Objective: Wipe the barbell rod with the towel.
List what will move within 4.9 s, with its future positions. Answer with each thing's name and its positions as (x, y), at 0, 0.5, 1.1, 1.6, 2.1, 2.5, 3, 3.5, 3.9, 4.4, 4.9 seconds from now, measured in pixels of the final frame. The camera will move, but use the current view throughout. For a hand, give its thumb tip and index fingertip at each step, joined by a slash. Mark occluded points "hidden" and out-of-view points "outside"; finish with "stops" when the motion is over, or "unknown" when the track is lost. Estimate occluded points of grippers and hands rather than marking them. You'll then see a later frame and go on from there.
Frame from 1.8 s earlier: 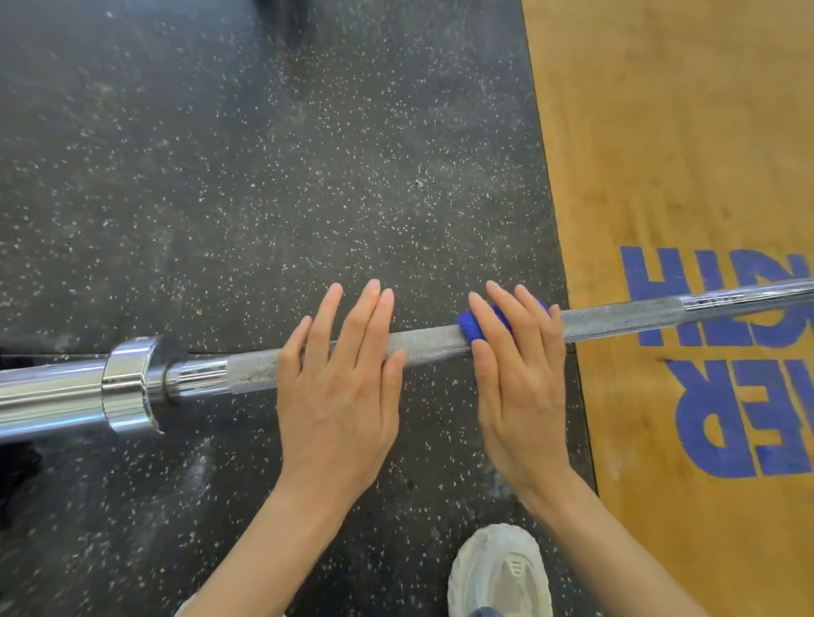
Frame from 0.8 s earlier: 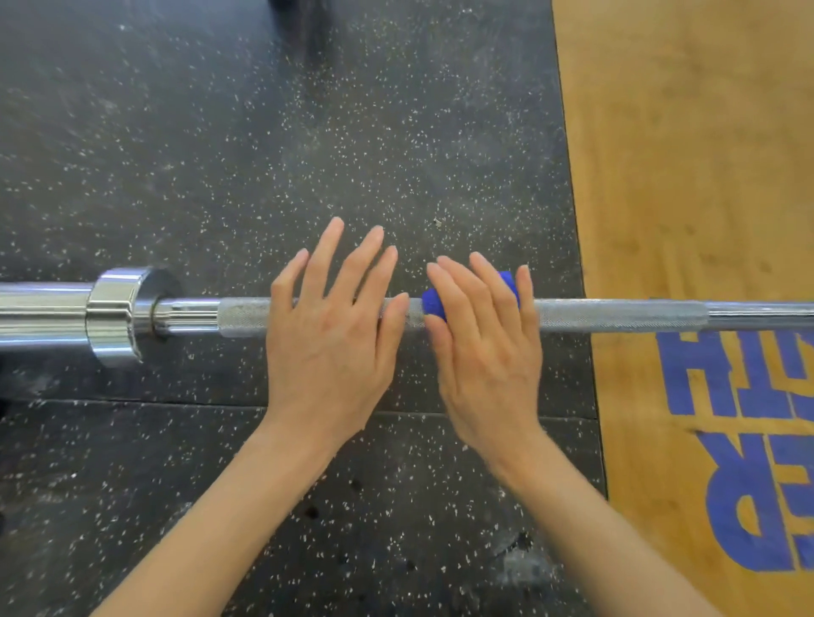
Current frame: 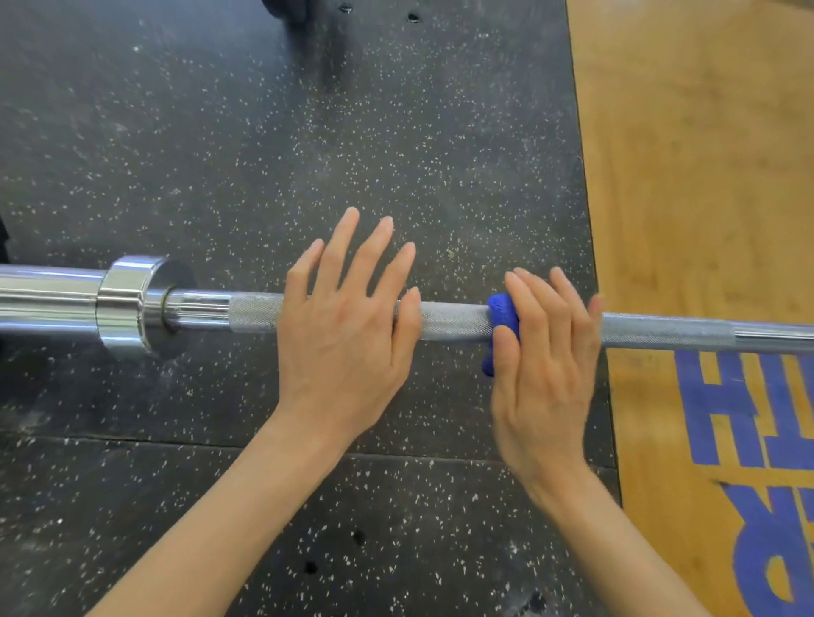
blue folded towel: (515, 328) (466, 261) (505, 235) (518, 229) (508, 207) (499, 206) (453, 209) (469, 266) (469, 323) (481, 392) (470, 444)
chrome barbell with black weight plate: (439, 321) (414, 268) (438, 239) (447, 215) (442, 204) (441, 208) (429, 231) (421, 273) (416, 334) (414, 400) (410, 470)
left hand: (404, 282)/(396, 243) (397, 267)/(400, 210) (406, 224)/(408, 194) (411, 198)/(411, 155) (410, 186)/(415, 162) (410, 191)/(414, 168) (402, 223)/(411, 186) (400, 277)/(406, 230) (401, 349)/(401, 283) (379, 377)/(371, 313) (380, 455)/(377, 381)
right hand: (515, 313)/(516, 272) (449, 272)/(454, 228) (476, 243)/(492, 194) (512, 222)/(527, 176) (483, 223)/(495, 168) (483, 214)/(485, 166) (455, 210)/(447, 231) (448, 270)/(441, 269) (445, 347)/(443, 314) (453, 436)/(456, 371) (440, 453)/(439, 410)

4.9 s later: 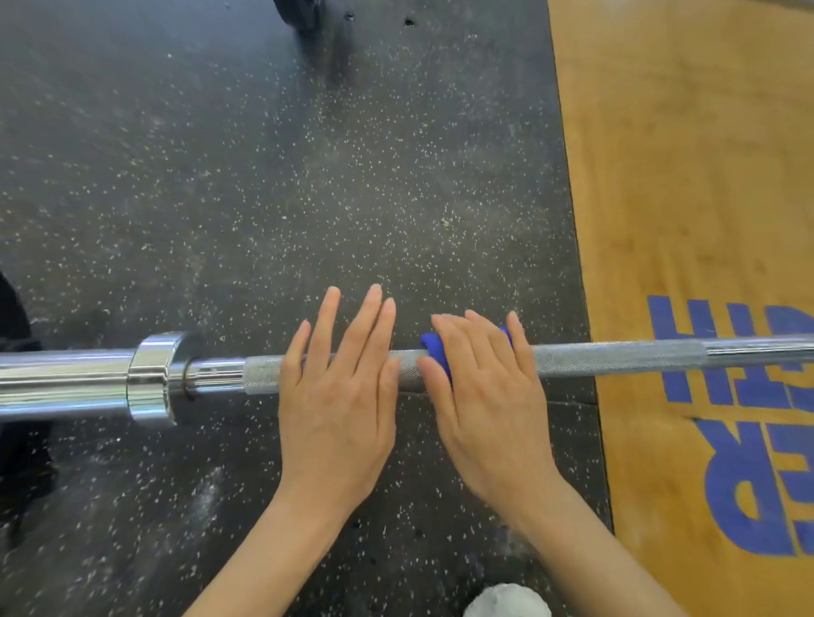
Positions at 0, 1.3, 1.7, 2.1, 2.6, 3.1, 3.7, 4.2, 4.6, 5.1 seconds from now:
blue folded towel: (458, 349) (452, 447) (466, 512) (490, 481) (430, 464) (466, 465) (441, 457) (430, 392) (399, 340) (418, 298)
chrome barbell with black weight plate: (410, 369) (406, 462) (416, 521) (420, 507) (371, 498) (395, 492) (389, 467) (377, 412) (362, 356) (378, 313)
left hand: (385, 353)/(382, 303) (370, 439)/(355, 393) (382, 510)/(365, 432) (378, 495)/(368, 423) (349, 500)/(348, 422) (348, 494)/(351, 421) (343, 465)/(346, 397) (346, 399)/(346, 351) (340, 326)/(343, 295) (340, 272)/(349, 255)
right hand: (432, 347)/(434, 330) (432, 444)/(438, 450) (452, 485)/(455, 507) (481, 502)/(471, 444) (402, 487)/(400, 438) (455, 472)/(443, 432) (437, 444)/(426, 419) (400, 405)/(401, 364) (389, 359)/(383, 310) (404, 297)/(395, 272)

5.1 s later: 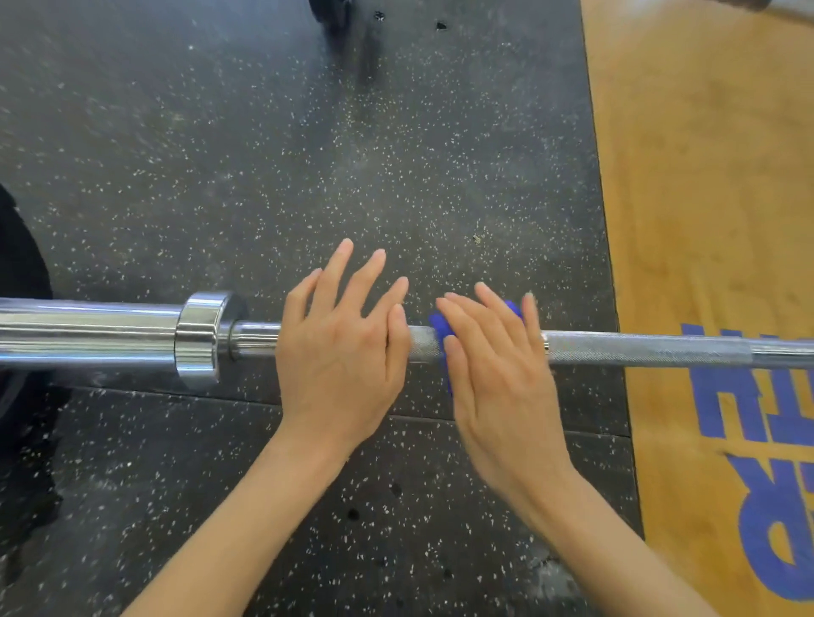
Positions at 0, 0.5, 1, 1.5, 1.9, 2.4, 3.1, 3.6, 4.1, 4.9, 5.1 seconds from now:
blue folded towel: (471, 331) (481, 329) (495, 305) (435, 267) (472, 248) (469, 205) (450, 185) (479, 171) (431, 149) (415, 248) (442, 257)
chrome barbell with black weight plate: (424, 343) (421, 325) (422, 316) (401, 271) (423, 243) (415, 213) (413, 178) (418, 166) (409, 167) (396, 239) (390, 264)
left hand: (388, 299)/(391, 277) (382, 330)/(384, 268) (384, 317)/(388, 266) (386, 258)/(387, 230) (388, 218)/(387, 202) (388, 188)/(388, 161) (388, 146)/(394, 125) (384, 138)/(388, 122) (380, 148)/(386, 132) (374, 235)/(380, 201) (373, 263)/(377, 220)
right hand: (458, 330)/(443, 300) (478, 313)/(476, 275) (468, 310)/(471, 267) (438, 270)/(435, 231) (476, 232)/(470, 208) (446, 214)/(449, 174) (450, 186)/(458, 143) (457, 198)/(466, 134) (436, 137)/(432, 155) (423, 214)/(424, 227) (422, 278)/(420, 256)

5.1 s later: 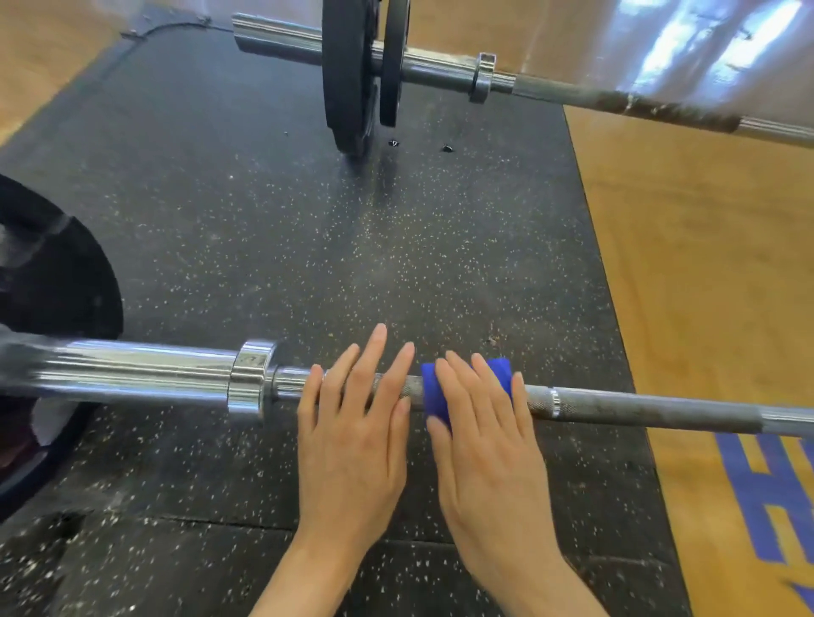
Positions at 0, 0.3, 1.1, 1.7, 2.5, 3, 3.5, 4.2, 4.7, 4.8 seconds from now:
blue folded towel: (464, 385) (441, 434) (449, 540) (431, 605) (477, 595) (399, 571) (454, 578) (409, 573) (401, 527) (392, 505)
chrome barbell with black weight plate: (413, 391) (413, 435) (413, 545) (403, 606) (395, 603) (358, 600) (374, 608) (348, 596) (356, 530) (353, 517)
left hand: (396, 392)/(399, 346) (394, 438)/(394, 379) (381, 534)/(381, 460) (384, 604)/(381, 517) outside/(349, 520) outside/(340, 518) outside/(340, 533) outside/(329, 527) (324, 552)/(336, 469) (320, 541)/(335, 458)
right hand: (446, 410)/(442, 381) (440, 431)/(443, 412) (456, 507)/(459, 512) (442, 569)/(441, 598) outside/(446, 535) (380, 615)/(369, 540) (428, 610)/(418, 536) (382, 611)/(385, 533) (380, 536)/(399, 472) (375, 513)/(397, 451)

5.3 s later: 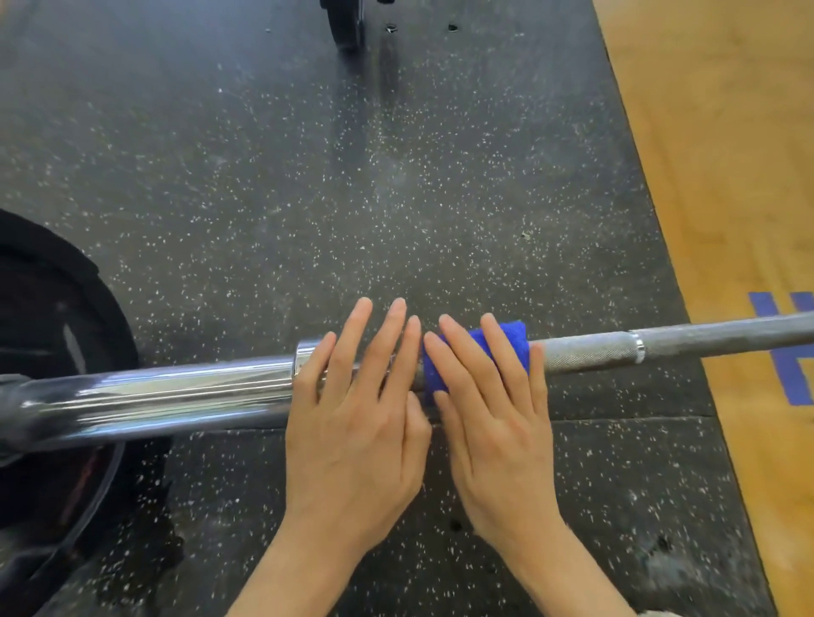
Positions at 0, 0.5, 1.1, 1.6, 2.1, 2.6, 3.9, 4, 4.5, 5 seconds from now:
blue folded towel: (476, 352) (470, 316) (460, 280) (488, 266) (472, 234) (478, 229) (449, 166) (489, 174) (446, 155) (443, 198)
chrome barbell with black weight plate: (420, 371) (418, 340) (400, 301) (420, 272) (407, 246) (415, 232) (395, 170) (409, 167) (393, 168) (389, 203)
left hand: (399, 384)/(401, 319) (402, 334)/(398, 287) (379, 285)/(369, 239) (378, 247)/(374, 207) (372, 243)/(370, 200) (379, 221)/(377, 194) (358, 149)/(351, 109) (357, 145)/(351, 109) (356, 152)/(352, 114) (360, 200)/(354, 158)
right hand: (454, 377)/(436, 329) (441, 329)/(434, 286) (429, 297)/(425, 255) (474, 267)/(479, 227) (447, 253)/(451, 207) (466, 233)/(466, 193) (442, 190)/(435, 137) (480, 199)/(478, 140) (422, 161)/(420, 164) (405, 213)/(416, 186)

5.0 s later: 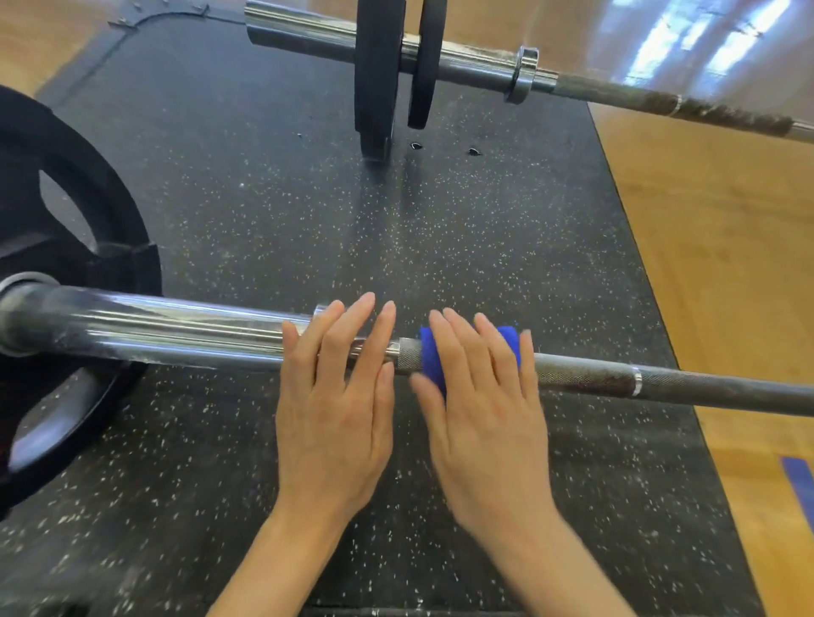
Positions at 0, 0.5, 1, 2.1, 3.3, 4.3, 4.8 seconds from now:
blue folded towel: (468, 352) (427, 422) (445, 459) outside outside outside outside
chrome barbell with black weight plate: (408, 355) (403, 415) (394, 503) outside outside outside outside
left hand: (376, 352)/(374, 299) (342, 390)/(340, 323) (338, 506)/(326, 417) outside/(302, 588) outside/(300, 595) outside/(297, 593) outside/(304, 574)
right hand: (426, 368)/(437, 330) (428, 377)/(431, 400) (421, 481)/(422, 471) (438, 615)/outside outside/(395, 612) outside/(372, 603) outside/(429, 580)

